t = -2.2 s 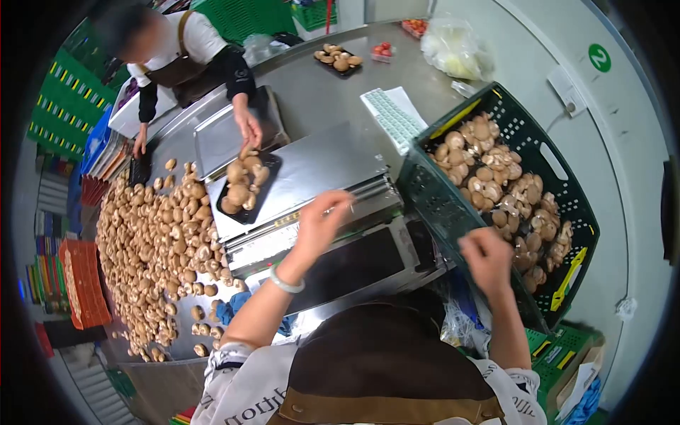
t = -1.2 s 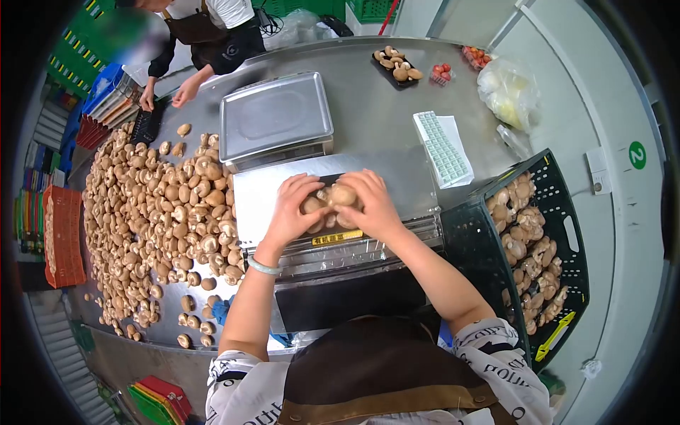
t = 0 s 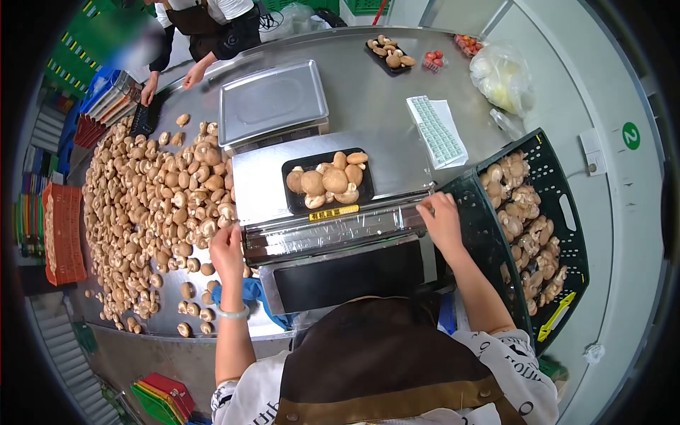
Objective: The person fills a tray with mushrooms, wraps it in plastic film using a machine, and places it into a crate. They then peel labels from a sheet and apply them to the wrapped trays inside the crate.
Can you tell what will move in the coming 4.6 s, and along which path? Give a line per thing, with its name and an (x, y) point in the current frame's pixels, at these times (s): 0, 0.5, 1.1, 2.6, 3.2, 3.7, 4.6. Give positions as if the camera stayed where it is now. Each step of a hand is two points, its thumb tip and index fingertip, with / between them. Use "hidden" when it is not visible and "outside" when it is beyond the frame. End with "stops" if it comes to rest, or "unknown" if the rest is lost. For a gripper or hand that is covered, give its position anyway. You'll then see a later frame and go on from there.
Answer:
black tray of mushrooms: (327, 181) (327, 181) (327, 181) (359, 287) (386, 293) (439, 397) (562, 318)
clear plastic wrapping film: (335, 231) (342, 227) (326, 194) (343, 222) stops
left hand: (242, 226)/(241, 230) (254, 230)/(255, 241) (293, 157)/(292, 162) (307, 281)/(301, 277) (355, 267)/(369, 254) (418, 384)/(441, 359) (527, 306)/(534, 309)
right hand: (418, 206)/(423, 204) (426, 201)/(425, 216) (345, 154)/(352, 151) (399, 268)/(401, 265) (417, 285)/(421, 281) (435, 389)/(411, 387) (573, 315)/(584, 317)

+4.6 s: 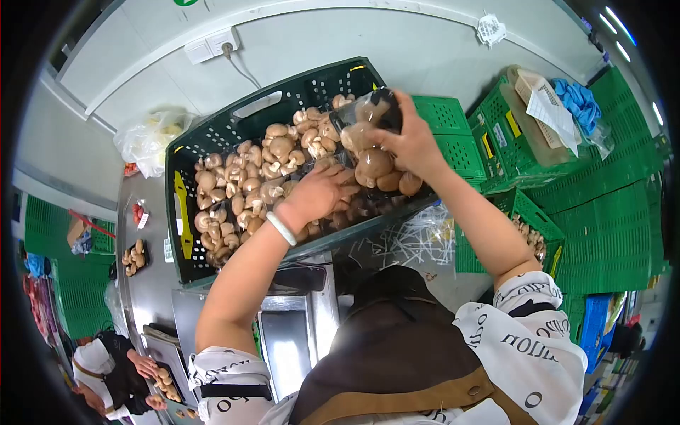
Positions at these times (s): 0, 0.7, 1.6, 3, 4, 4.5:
black tray of mushrooms: (378, 143) (370, 174) (376, 181) stops
sheet of green and white labels: (168, 251) (168, 251) (189, 240) (287, 423) (266, 381) (277, 347)
left hand: (347, 203)/(358, 185) (336, 205)/(345, 189) (189, 247)/(188, 248) outside (251, 406)/(230, 403) (237, 381)/(236, 386)
right hand: (367, 135)/(390, 93) (375, 166)/(376, 130) (323, 253)/(317, 235) (284, 402)/(277, 403) (251, 356)/(247, 342) (270, 298)/(272, 282)

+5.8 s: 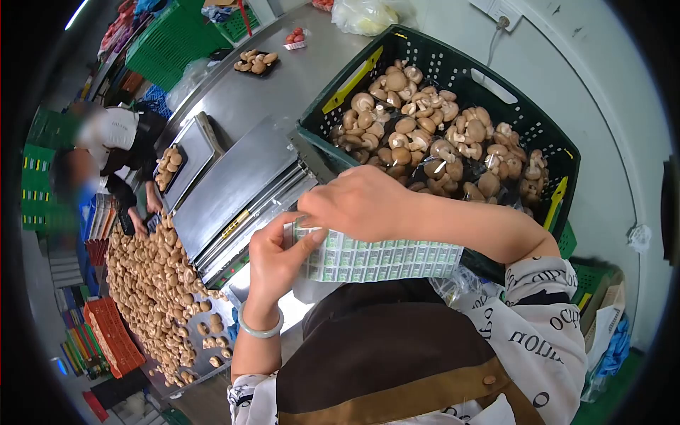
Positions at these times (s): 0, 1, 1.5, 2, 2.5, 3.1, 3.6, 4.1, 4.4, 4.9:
sheet of green and white labels: (374, 255) (359, 242) (360, 242) (380, 252) (400, 262) (412, 264) (429, 267) (416, 267) (406, 261) (396, 257)
left hand: (322, 233)/(316, 222) (295, 229)/(292, 230) (293, 230)/(290, 229) (311, 231)/(310, 232) (331, 239)/(327, 241) (344, 239)/(340, 238) (371, 249)/(360, 243) (355, 249)/(345, 245) (340, 230)/(338, 231) (324, 228)/(321, 230)
right hand: (316, 229)/(318, 208) (376, 103)/(377, 96) (411, 130)/(411, 123) (460, 154)/(460, 147) (484, 160)/(486, 156) (519, 204)/(517, 192) (447, 259)/(449, 232) (429, 248)/(431, 230) (438, 241)/(432, 234) (545, 159)/(546, 155)

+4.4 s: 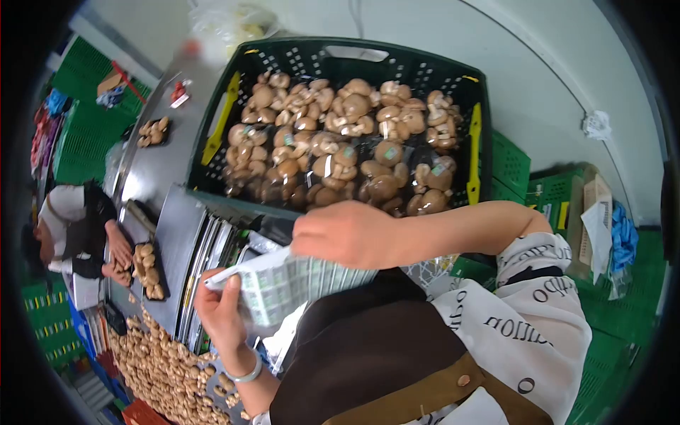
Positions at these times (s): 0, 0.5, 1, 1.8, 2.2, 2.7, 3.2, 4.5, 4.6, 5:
sheet of green and white labels: (297, 282) (303, 280) (303, 285) (228, 232) (218, 207) (218, 241) (249, 259) (155, 253) (133, 234) (170, 144)
left hand: (231, 275)/(233, 276) (225, 277)/(226, 279) (224, 275)/(221, 277) (140, 278)/(135, 267) (139, 264)/(137, 261) (140, 296)/(141, 302) (187, 262)/(157, 248) (102, 212)/(108, 213) (82, 203)/(87, 204) (159, 142)/(159, 137)
right hand: (316, 252)/(304, 249) (446, 96)/(446, 92) (396, 89)/(393, 82) (269, 152)/(250, 127) (241, 141)/(228, 102) (196, 177)/(182, 150) (198, 229)/(199, 217) (317, 80)/(320, 77) (301, 75)/(302, 68) (272, 71)/(262, 64)

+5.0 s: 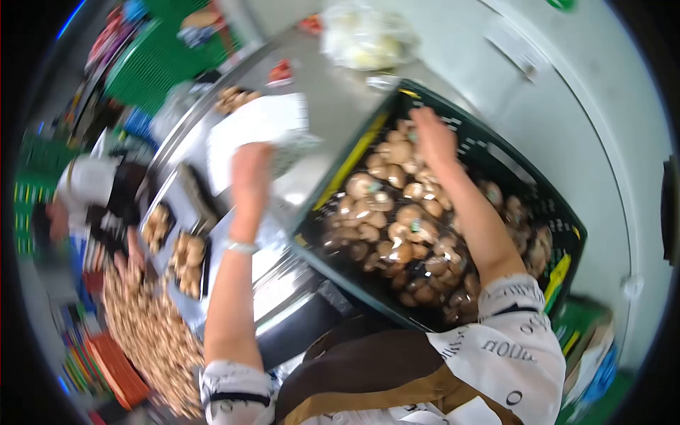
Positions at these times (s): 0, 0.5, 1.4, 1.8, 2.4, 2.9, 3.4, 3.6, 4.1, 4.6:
black tray of mushrooms: (188, 263) (188, 259) (208, 283) (209, 282) (207, 289) (207, 289) (213, 297) (222, 313) (247, 373) (282, 350)
sheet of green and white labels: (260, 136) (282, 161) stops
clear plastic wrapping film: (273, 290) (273, 290) (273, 290) (273, 290) (263, 300) (233, 312) (243, 281) (250, 296) (251, 338) (256, 306)
left hand: (267, 157)/(268, 150) (175, 265)/(159, 261) (214, 301)/(187, 279) (216, 295)/(191, 277) (200, 338)/(197, 342) (156, 340)/(167, 349) (192, 284)/(195, 281) (201, 302)/(209, 306) (217, 359)/(229, 360) (250, 354)/(246, 355)
right hand: (423, 130)/(415, 115) (336, 205)/(330, 199) (198, 280)/(191, 273) (207, 296)/(192, 277) (273, 292)/(280, 281) (233, 287)/(235, 294) (214, 261)/(222, 247) (227, 288)/(231, 269) (243, 344)/(259, 340) (302, 325)/(309, 318)

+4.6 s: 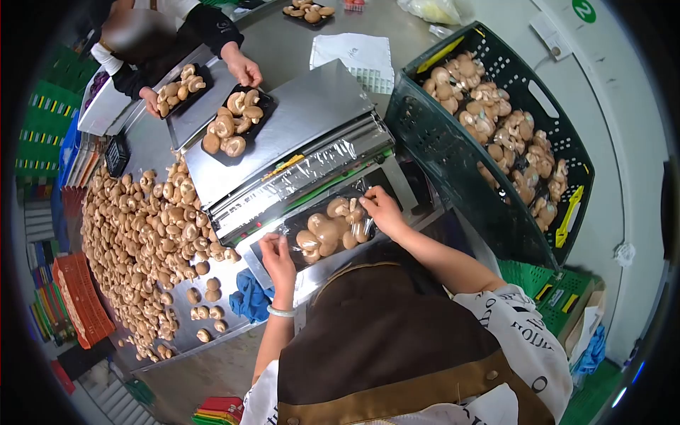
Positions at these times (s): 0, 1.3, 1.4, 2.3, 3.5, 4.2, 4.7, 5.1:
black tray of mushrooms: (331, 227) (390, 295) (424, 263) (470, 65) (464, 55) stops
black tray of mushrooms: (236, 124) (236, 124) (236, 124) (244, 111) (267, 133) stops
clear plastic wrapping film: (303, 178) (303, 178) (303, 178) (303, 178) (303, 178) (303, 178) (292, 175) (265, 129)
left hand: (282, 237)/(276, 239) (405, 296)/(416, 276) (397, 270)/(400, 248) (234, 107)/(220, 98) (278, 164)/(241, 118) (226, 185)/(207, 173) (216, 200)/(219, 210) (200, 116)/(206, 121)
right hand: (360, 198)/(366, 194) (428, 318)/(412, 265) (439, 266)/(429, 205) (494, 64)/(506, 61) (275, 136)/(272, 106) (319, 116)/(320, 93) (352, 127)/(357, 139) (280, 61)/(280, 65)

